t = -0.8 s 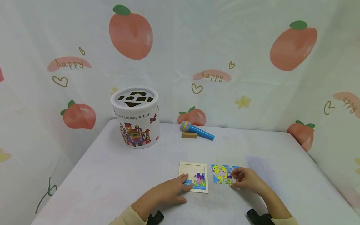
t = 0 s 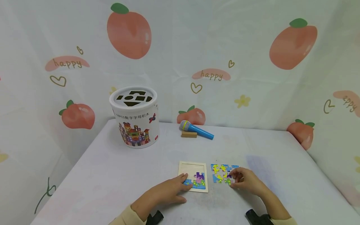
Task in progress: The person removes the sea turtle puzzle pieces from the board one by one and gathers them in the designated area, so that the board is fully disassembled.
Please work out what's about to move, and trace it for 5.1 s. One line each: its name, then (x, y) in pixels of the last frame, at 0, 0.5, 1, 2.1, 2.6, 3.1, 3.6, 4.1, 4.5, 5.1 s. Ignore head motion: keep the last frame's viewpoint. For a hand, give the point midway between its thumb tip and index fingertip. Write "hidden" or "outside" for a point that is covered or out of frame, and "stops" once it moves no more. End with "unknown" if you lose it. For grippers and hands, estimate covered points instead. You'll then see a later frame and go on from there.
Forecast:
right hand: (229, 183) (229, 184) (231, 183) (227, 182) (227, 182) (226, 182) (228, 180) (207, 175) (197, 177) (199, 175)

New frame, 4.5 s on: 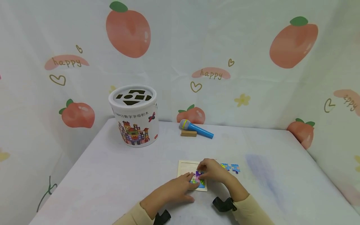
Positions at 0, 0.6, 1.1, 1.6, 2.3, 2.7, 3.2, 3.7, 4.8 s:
purple puzzle piece: (199, 175) (198, 175) (201, 174) (220, 173) (238, 176) (238, 178) (237, 178) (237, 178) hidden
right hand: (196, 176) (198, 174) (202, 173) (220, 171) (239, 175) (239, 177) (240, 180) (239, 182) (210, 175)

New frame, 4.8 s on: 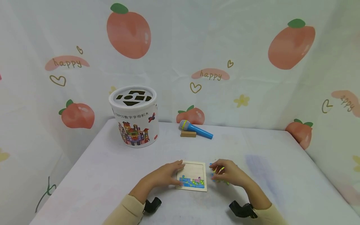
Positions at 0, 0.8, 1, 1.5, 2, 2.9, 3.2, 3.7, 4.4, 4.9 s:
blue corner puzzle piece: (185, 182) (183, 181) (183, 181) (183, 182) (184, 181) (202, 182) (212, 186) (216, 189) stops
right hand: (209, 175) (182, 180) (182, 181) (182, 180) (183, 178) (203, 178) (212, 181) (216, 185) (218, 189) (217, 193)

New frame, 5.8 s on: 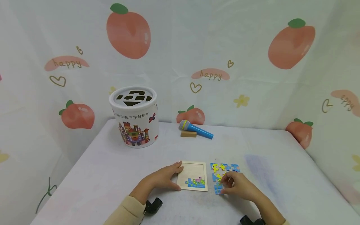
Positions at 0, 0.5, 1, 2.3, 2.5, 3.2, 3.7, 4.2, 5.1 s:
blue and green edge puzzle piece: (192, 182) (192, 182) (192, 183) (193, 183) (196, 182) (215, 184) (225, 185) (231, 189) (230, 191)
right hand: (219, 190) (201, 177) (191, 180) (193, 181) (198, 181) (217, 183) (227, 185) (232, 188) (232, 195)

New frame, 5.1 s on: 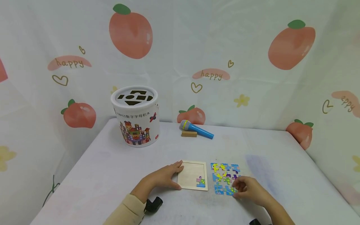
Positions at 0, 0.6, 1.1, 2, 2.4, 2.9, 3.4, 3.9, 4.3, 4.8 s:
pink, green and blue corner puzzle piece: (201, 182) (201, 182) (201, 182) (201, 182) (201, 182) (201, 182) (200, 182) (200, 182) (201, 182) (214, 183)
right hand: (232, 195) (232, 193) (232, 193) (224, 187) (211, 183) (201, 183) (198, 185) (198, 183) (200, 180) (213, 180)

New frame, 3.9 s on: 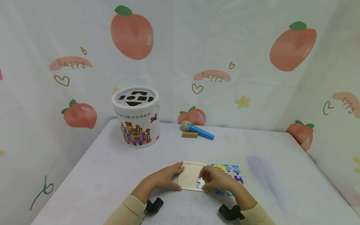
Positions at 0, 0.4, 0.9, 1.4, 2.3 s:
pink, green and blue corner puzzle piece: (201, 182) (202, 183) (215, 184) (232, 185) (244, 191)
right hand: (199, 184) (200, 181) (214, 181) (230, 183) (243, 188)

